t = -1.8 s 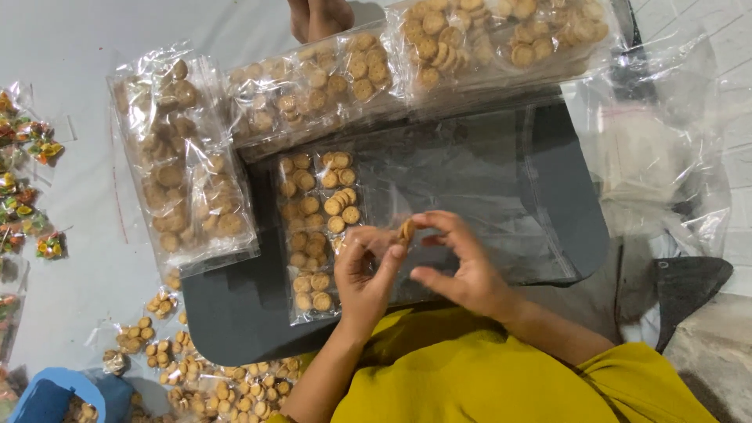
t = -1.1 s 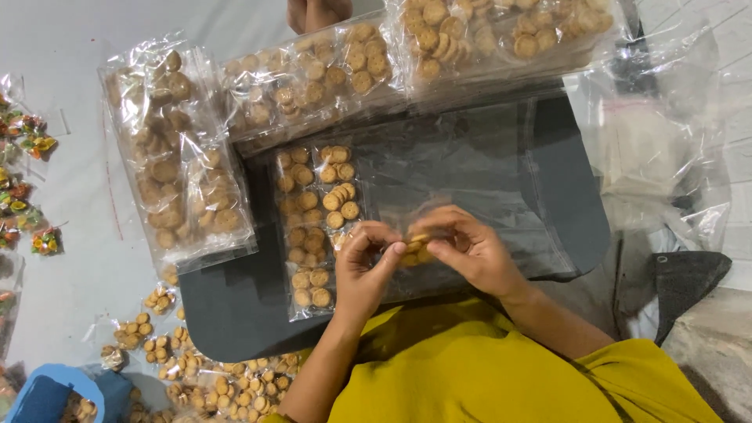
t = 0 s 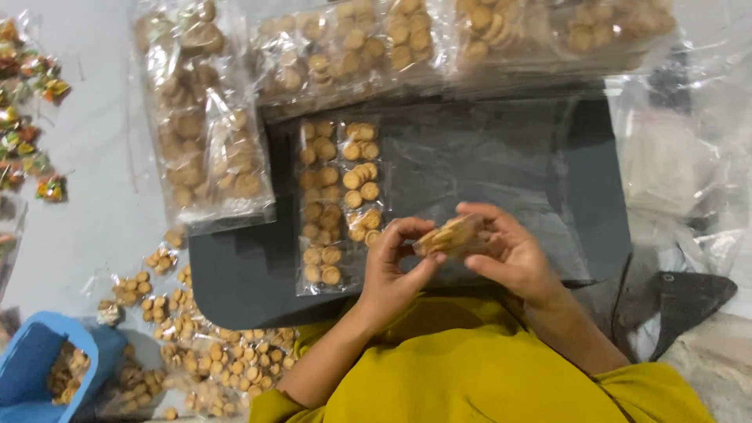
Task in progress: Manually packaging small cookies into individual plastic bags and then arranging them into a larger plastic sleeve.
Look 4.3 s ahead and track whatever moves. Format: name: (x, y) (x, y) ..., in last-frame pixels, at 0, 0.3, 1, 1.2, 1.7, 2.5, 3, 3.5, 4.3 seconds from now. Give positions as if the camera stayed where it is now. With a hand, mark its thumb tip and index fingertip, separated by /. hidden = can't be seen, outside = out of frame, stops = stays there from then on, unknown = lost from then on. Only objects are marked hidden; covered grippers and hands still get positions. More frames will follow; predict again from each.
small clear bag of round cookies: (448, 237) (457, 209) (480, 252) (555, 224) (605, 200) (375, 243) (352, 258) (349, 260) hidden
large clear sleeve with cookie packets: (411, 197) (411, 197) (411, 197) (411, 197) (439, 191) (410, 191) (383, 194) (390, 196) (423, 206)
left hand: (448, 257)/(433, 227) (405, 236)/(392, 192) (478, 271)/(461, 193) (510, 255)/(498, 200) (510, 235)/(507, 229) (507, 246)/(511, 234) (496, 245)/(499, 235) (496, 243)/(501, 232) (403, 267)/(397, 220)
right hand: (471, 262)/(467, 205) (473, 223)/(474, 207) (497, 264)/(488, 234) (567, 235)/(571, 212) (621, 197)/(621, 179) (396, 235)/(379, 216) (379, 249)/(366, 246) (386, 248)/(353, 238) (591, 172)/(592, 149)

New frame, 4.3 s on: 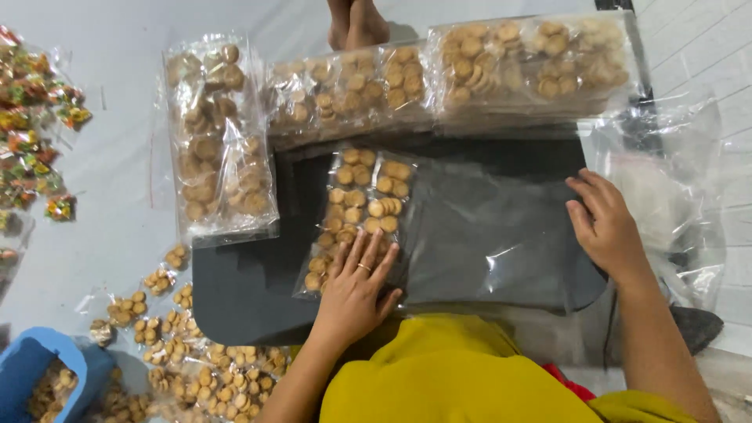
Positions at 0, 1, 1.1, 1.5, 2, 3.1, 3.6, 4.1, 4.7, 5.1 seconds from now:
large clear sleeve with cookie packets: (417, 233) (450, 250) (442, 262) (412, 272) (433, 286) (429, 260) (422, 250) (440, 208) (430, 251) (426, 250)
left hand: (398, 290)/(393, 244) (392, 306)/(403, 287) (377, 308)/(387, 292) (362, 335)/(372, 315) (367, 323)/(375, 307) (354, 246)/(353, 241) (354, 246)/(353, 229) (348, 241)/(353, 227) (370, 310)/(375, 299) (352, 285)/(338, 251)
right hand: (569, 206)/(569, 185) (629, 192)/(630, 158) (667, 227)/(649, 175) (491, 274)/(480, 244) (516, 316)/(506, 303) (493, 228)/(492, 217) (489, 236)/(483, 212) (531, 216)/(537, 192) (515, 285)/(509, 276) (502, 253)/(504, 246)

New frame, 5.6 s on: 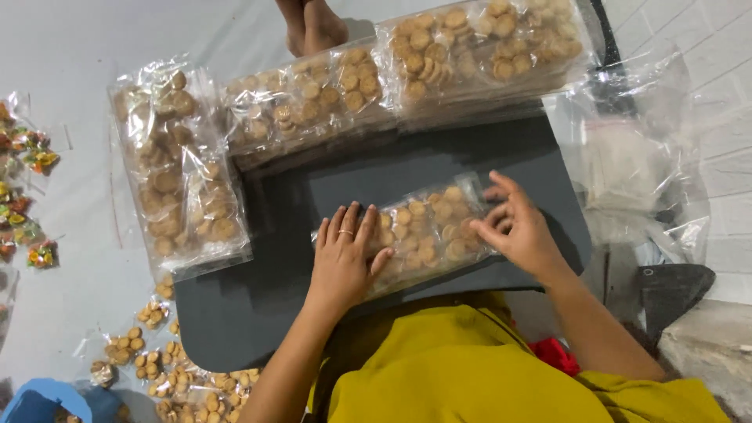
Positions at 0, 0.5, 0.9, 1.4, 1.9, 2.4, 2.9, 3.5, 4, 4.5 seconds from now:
large clear sleeve with cookie packets: (417, 237) (406, 267) (395, 223) (303, 97) (289, 107) (293, 108) (319, 103) (312, 103) stops
left hand: (391, 251)/(372, 209) (373, 264)/(366, 230) (341, 234)/(341, 226) (250, 110)/(249, 93) (241, 181)/(184, 116) (216, 180)/(164, 123) (260, 177)/(210, 115) (390, 268)/(396, 233) (378, 260)/(380, 234) (383, 257)/(385, 232)
right hand: (475, 226)/(492, 176) (442, 221)/(424, 197) (454, 205)/(441, 193) (341, 65)/(338, 60) (348, 129)/(328, 97) (344, 121)/(328, 101) (333, 175)/(306, 125) (613, 143)/(661, 133) (565, 188)/(566, 188) (677, 145)/(675, 147)

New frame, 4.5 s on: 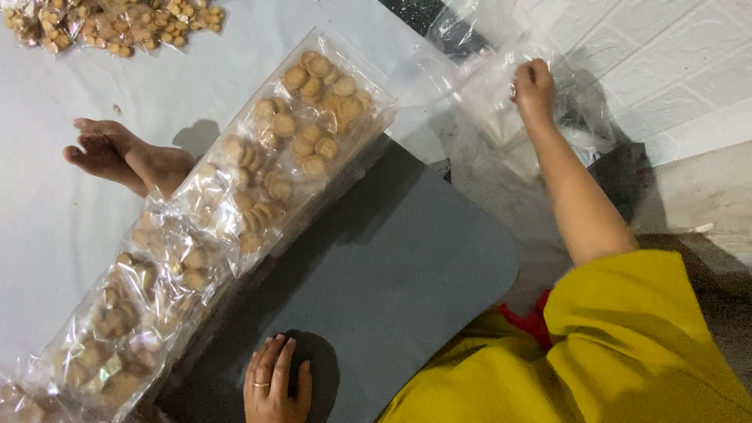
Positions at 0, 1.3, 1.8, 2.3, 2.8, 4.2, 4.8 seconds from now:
large empty clear plastic sleeve: (517, 100) (266, 376) outside outside (269, 415) (314, 337) (328, 325)
left hand: (305, 365)/(291, 344) outside outside outside outside outside (372, 380)/(346, 340)
right hand: (520, 68)/(520, 72) outside (333, 366)/(302, 344) (331, 320)/(311, 301) (392, 269)/(330, 258) (406, 233)/(394, 189) (383, 254)/(380, 200)

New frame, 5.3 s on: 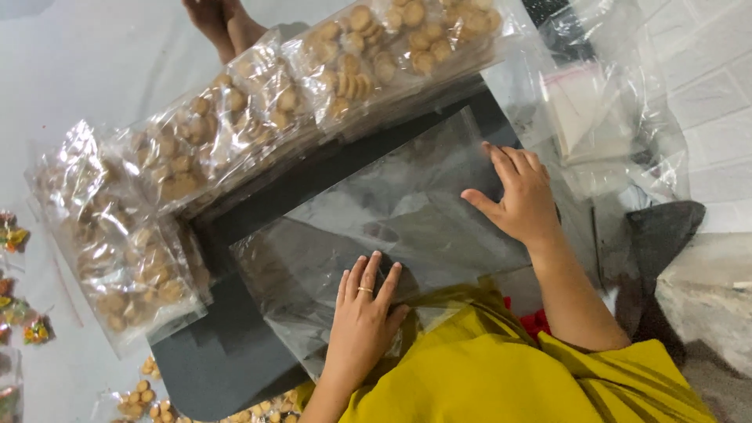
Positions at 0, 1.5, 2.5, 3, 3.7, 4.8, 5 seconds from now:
left hand: (403, 308)/(396, 264) (166, 407)/(152, 402) outside outside outside outside outside
right hand: (463, 192)/(485, 146) (413, 232)/(403, 190) (426, 193)/(426, 160) (425, 199)/(428, 163) (426, 201)/(428, 163) (429, 196)/(426, 154) (434, 183)/(438, 151)

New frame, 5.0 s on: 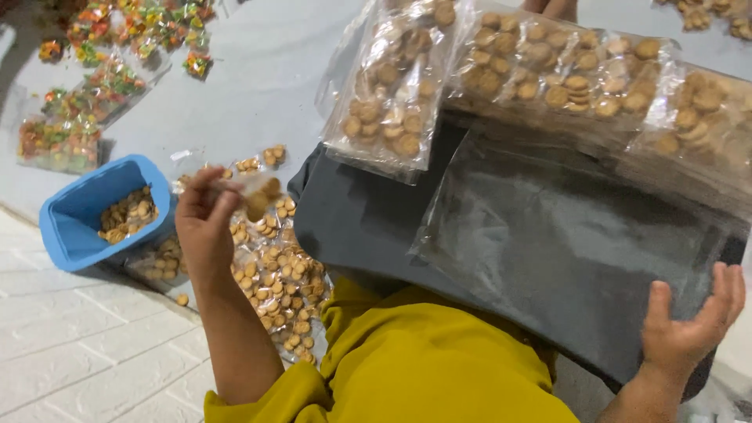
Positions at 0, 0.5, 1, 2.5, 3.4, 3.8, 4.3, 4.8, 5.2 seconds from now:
small clear bag of round cookies: (256, 196) (522, 279) (543, 321) (539, 300) (563, 309) (572, 311) (573, 296) (569, 293) (564, 290)
left hand: (235, 197)/(218, 169) (508, 291)/(517, 280) (549, 299)/(566, 291) (555, 284)/(547, 281) (571, 323)/(576, 300) (559, 275)/(580, 270) (563, 304)/(561, 283) (568, 310)/(569, 278) (561, 298)/(557, 275)
right hand: (663, 282)/(717, 267) (513, 331)/(553, 275) (545, 364)/(540, 279) (537, 322)/(542, 287) (586, 307)/(589, 297) (594, 311)/(592, 313) (614, 317)/(624, 277) (573, 310)/(588, 285) (568, 312)/(585, 279)

